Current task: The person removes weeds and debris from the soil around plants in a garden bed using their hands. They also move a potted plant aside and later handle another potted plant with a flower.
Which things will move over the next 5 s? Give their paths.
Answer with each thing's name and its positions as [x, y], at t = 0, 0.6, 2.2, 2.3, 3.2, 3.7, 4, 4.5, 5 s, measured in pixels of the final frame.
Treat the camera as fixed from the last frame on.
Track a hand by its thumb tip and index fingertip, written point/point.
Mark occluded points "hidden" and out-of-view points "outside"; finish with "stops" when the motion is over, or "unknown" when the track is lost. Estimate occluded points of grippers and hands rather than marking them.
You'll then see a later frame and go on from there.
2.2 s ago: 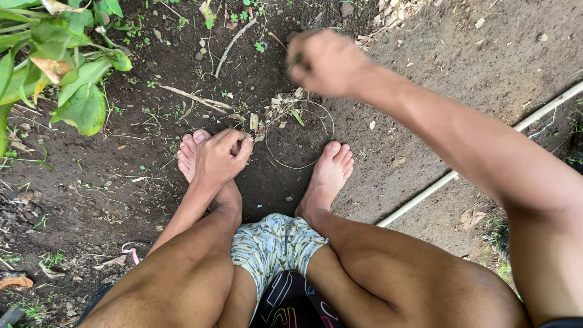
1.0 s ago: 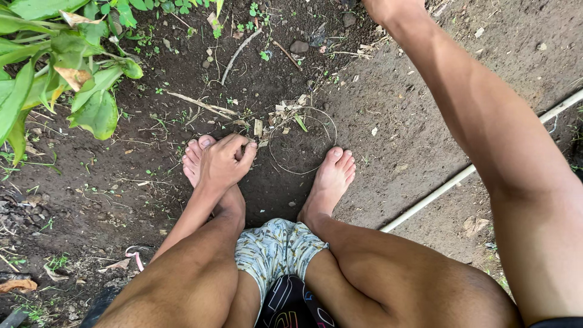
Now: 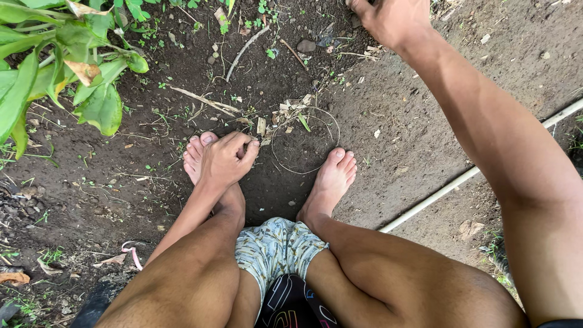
right hand: [353, 0]/[359, 3] [359, 2]/[364, 7] [302, 15]/[307, 7] unknown

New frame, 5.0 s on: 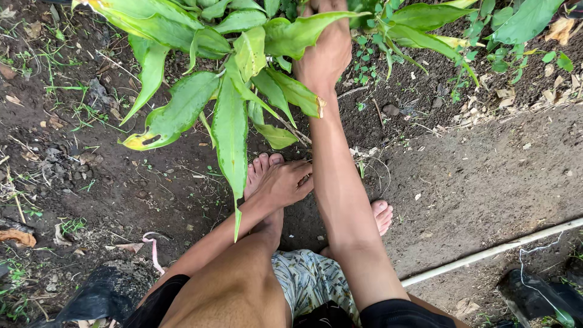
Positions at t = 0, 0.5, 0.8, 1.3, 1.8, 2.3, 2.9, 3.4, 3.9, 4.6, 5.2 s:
right hand: [303, 18]/[308, 6] [268, 128]/[269, 112] [310, 59]/[322, 42] [312, 46]/[317, 46] [320, 70]/[326, 63] [310, 71]/[316, 71] [286, 81]/[288, 57] [287, 74]/[292, 69] [235, 164]/[236, 152] [270, 73]/[274, 48] [286, 62]/[287, 54]

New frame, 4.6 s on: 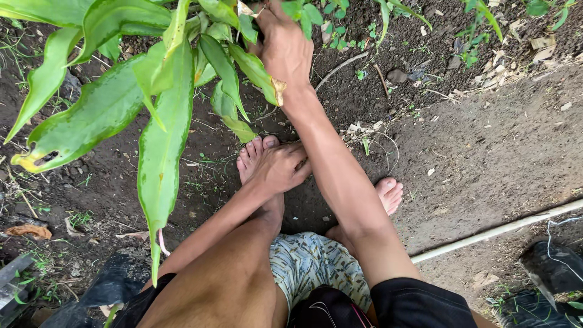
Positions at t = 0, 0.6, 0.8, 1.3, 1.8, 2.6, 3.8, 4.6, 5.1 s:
thin looped dry vine: [379, 153] [379, 153] [379, 153] [379, 153] [379, 153] [379, 153] hidden [279, 171] [278, 169]
clump of dry debris with a green blade: [363, 139] [363, 139] [363, 139] [363, 139] [363, 139] [363, 139] [198, 136] hidden hidden
left hand: [309, 161]/[305, 155] [309, 161]/[306, 156] [311, 160]/[305, 157] [310, 162]/[304, 155] [313, 158]/[307, 155] [313, 159]/[309, 155] [309, 188]/[299, 183] [316, 181]/[314, 165] [321, 185]/[309, 168]
right hand: [252, 42]/[252, 10] [266, 26]/[266, 16] [273, 53]/[274, 44] [253, 98]/[255, 85] [265, 49]/[267, 39] [360, 106]/[361, 103] [220, 156]/[215, 132] [327, 119]/[321, 111] [303, 124]/[291, 117]

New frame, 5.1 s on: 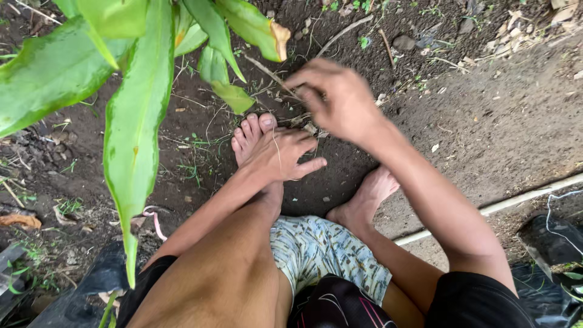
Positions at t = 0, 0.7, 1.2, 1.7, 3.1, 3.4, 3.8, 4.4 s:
thin looped dry vine: [277, 148] [158, 121] [75, 103] stops
left hand: [321, 164]/[309, 146] [263, 135]/[263, 121] [305, 159]/[293, 157] [305, 152]/[294, 148] [303, 150]/[294, 129] [305, 149]/[302, 140] [304, 152]/[301, 135] [307, 149]/[296, 145]
right hand: [303, 98]/[289, 90] [326, 99]/[318, 91] [323, 93]/[315, 88] [323, 100]/[311, 92] [251, 125]/[236, 118] [238, 101]/[226, 87] [219, 126]/[205, 117] [313, 101]/[302, 89]

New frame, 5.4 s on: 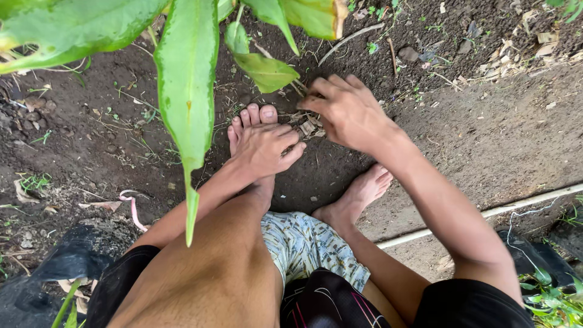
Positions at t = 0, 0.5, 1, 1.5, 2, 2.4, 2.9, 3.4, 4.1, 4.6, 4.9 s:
left hand: [301, 148]/[290, 143] [301, 147]/[290, 142] [301, 148]/[289, 143] [290, 150]/[284, 139] [295, 146]/[290, 134] [287, 142]/[283, 132] [291, 139]/[276, 145] [291, 135]/[276, 141] stops
right hand: [322, 116]/[302, 106] [323, 112]/[318, 106] [317, 119]/[324, 109] [210, 162]/[181, 135] [220, 114]/[224, 108] [197, 138]/[180, 121] [454, 108]/[457, 104] outside [438, 3]/outside [362, 93]/[346, 64] [313, 124]/[269, 123]

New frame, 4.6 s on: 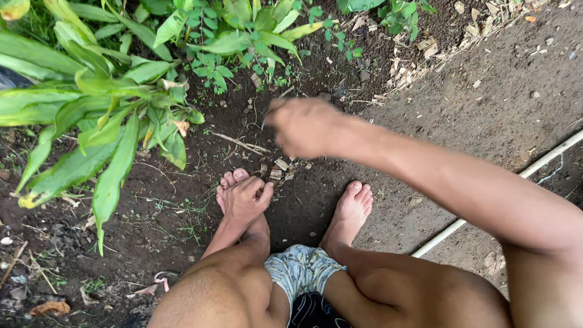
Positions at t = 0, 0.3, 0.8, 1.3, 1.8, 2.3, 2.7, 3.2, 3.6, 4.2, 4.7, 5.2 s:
right hand: [284, 139]/[269, 124] [248, 173]/[217, 183] [362, 97]/[358, 85] [309, 124]/[316, 120] [351, 100]/[350, 84] [343, 96]/[343, 92] [312, 112]/[312, 107] [315, 117]/[319, 106] [352, 124]/[346, 113] [356, 115]/[350, 110] [295, 127]/[294, 121] [318, 92]/[306, 87]

